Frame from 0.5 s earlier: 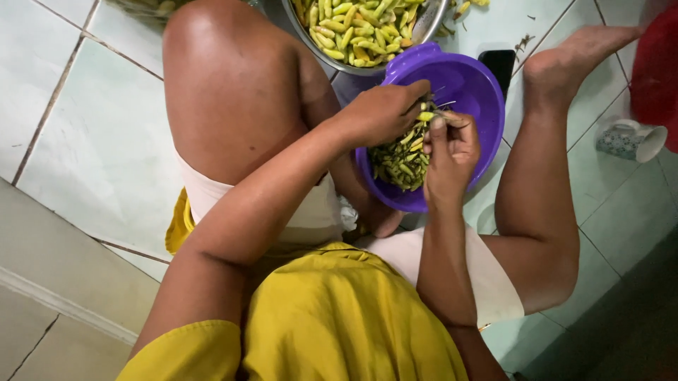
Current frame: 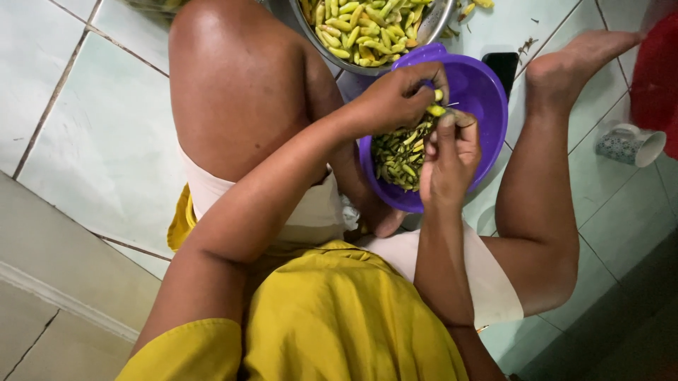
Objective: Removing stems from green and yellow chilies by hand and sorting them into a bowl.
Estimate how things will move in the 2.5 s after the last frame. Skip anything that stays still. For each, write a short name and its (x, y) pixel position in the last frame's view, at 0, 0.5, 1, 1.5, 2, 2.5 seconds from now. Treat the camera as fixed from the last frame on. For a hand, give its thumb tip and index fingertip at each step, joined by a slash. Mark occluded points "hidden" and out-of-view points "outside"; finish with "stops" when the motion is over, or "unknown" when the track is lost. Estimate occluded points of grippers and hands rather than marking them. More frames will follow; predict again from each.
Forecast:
small slender green chili: hidden hidden (426, 139) (443, 120) hidden hidden
left hand: (425, 97)/(443, 99) (433, 94)/(442, 91) (373, 20)/outside (415, 81)/(422, 17) (424, 85)/(434, 25) (422, 94)/(431, 24)
right hand: (446, 121)/(449, 117) (440, 133)/(440, 116) (434, 141)/(441, 98) (453, 124)/(454, 108) (433, 106)/(443, 94) (450, 114)/(455, 90)

